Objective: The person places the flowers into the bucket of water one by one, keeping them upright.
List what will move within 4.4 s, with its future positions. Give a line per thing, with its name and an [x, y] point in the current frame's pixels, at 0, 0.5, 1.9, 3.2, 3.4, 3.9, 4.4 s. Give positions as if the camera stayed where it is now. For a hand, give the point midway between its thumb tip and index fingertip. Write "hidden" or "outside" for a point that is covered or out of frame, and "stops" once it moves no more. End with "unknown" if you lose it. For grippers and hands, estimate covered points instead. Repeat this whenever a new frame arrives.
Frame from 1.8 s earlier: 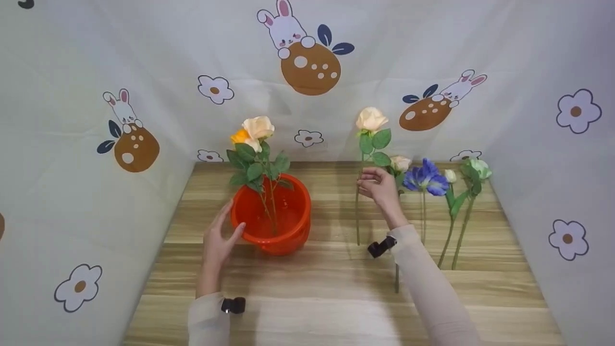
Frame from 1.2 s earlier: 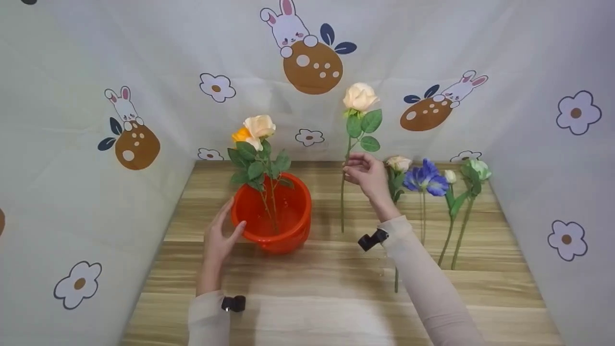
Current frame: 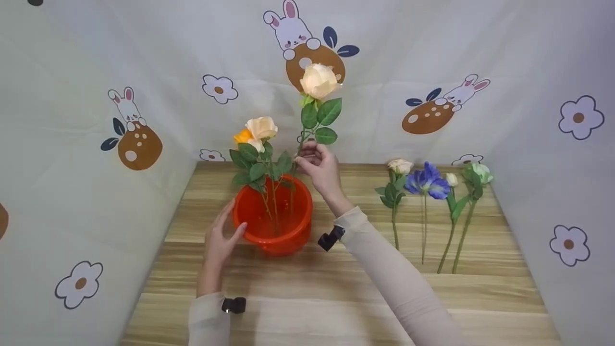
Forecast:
peach rose with broad leaves: [304, 135] [293, 158] [281, 171] stops
right hand: [294, 156] [284, 176] [279, 194] [288, 191] [295, 189] [320, 182] [353, 180]

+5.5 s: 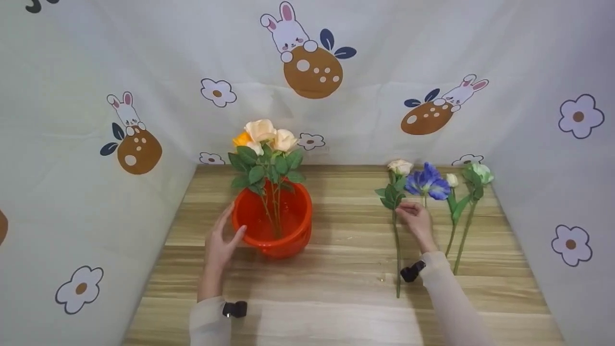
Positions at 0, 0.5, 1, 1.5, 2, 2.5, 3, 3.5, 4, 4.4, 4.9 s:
long-stemmed pale peach rose: [394, 210] [393, 208] [389, 209] [388, 208] [388, 208] [386, 201] [391, 192] [389, 184] [380, 173] [366, 161] [344, 141]
right hand: [396, 210] [392, 217] [388, 220] [385, 223] [386, 221] [384, 215] [386, 206] [383, 197] [374, 187] [359, 173] [338, 153]

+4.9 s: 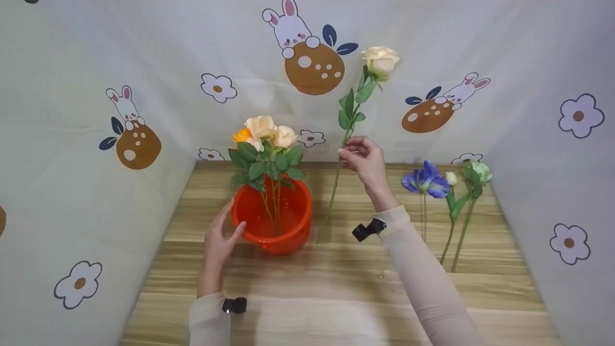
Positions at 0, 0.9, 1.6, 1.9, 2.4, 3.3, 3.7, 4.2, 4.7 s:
long-stemmed pale peach rose: [346, 137] [305, 149] [294, 167] stops
right hand: [338, 150] [298, 162] [289, 181] [290, 180] [291, 184] [333, 174] [358, 173] [389, 176] [410, 184]

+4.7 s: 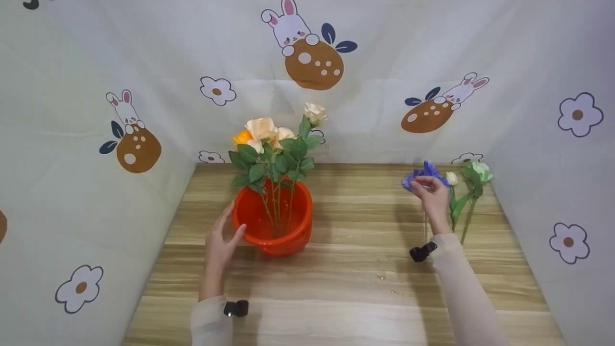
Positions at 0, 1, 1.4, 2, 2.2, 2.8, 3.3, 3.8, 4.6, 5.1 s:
blue iris: [425, 183] [425, 183] [425, 183] [423, 194] [422, 192] [420, 176] [410, 159] [399, 141] [364, 120] [337, 123]
right hand: [410, 184] [429, 207] [426, 210] [420, 212] [419, 211] [415, 199] [404, 184] [390, 168] [351, 151] [326, 154]

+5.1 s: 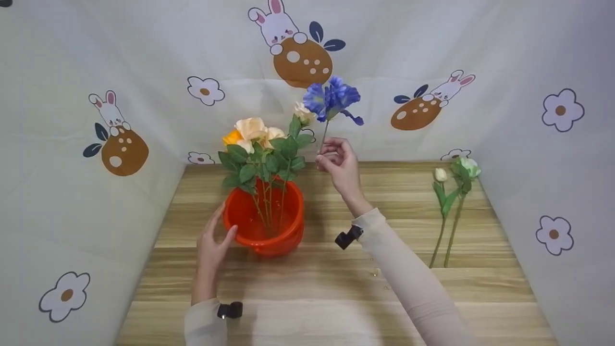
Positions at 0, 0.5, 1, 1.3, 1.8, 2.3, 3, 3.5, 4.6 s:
blue iris: [327, 122] [311, 134] [305, 145] [302, 151] [304, 164] [293, 179] stops
right hand: [317, 153] [302, 164] [297, 177] [297, 182] [293, 189] [289, 190] [298, 198] [321, 204] [386, 203]

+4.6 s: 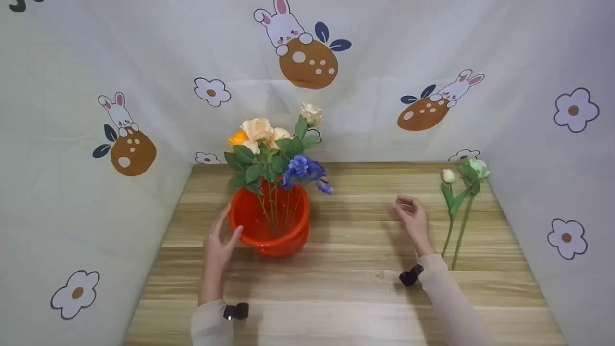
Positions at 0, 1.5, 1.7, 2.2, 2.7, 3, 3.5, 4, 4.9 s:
white tulip: [452, 215] [452, 215] [451, 214] [450, 214] [443, 217] [437, 219] [432, 210] [412, 184] [351, 152]
right hand: [392, 204] [447, 221] [446, 222] [448, 223] [445, 222] [435, 223] [429, 214] [409, 193] [344, 161]

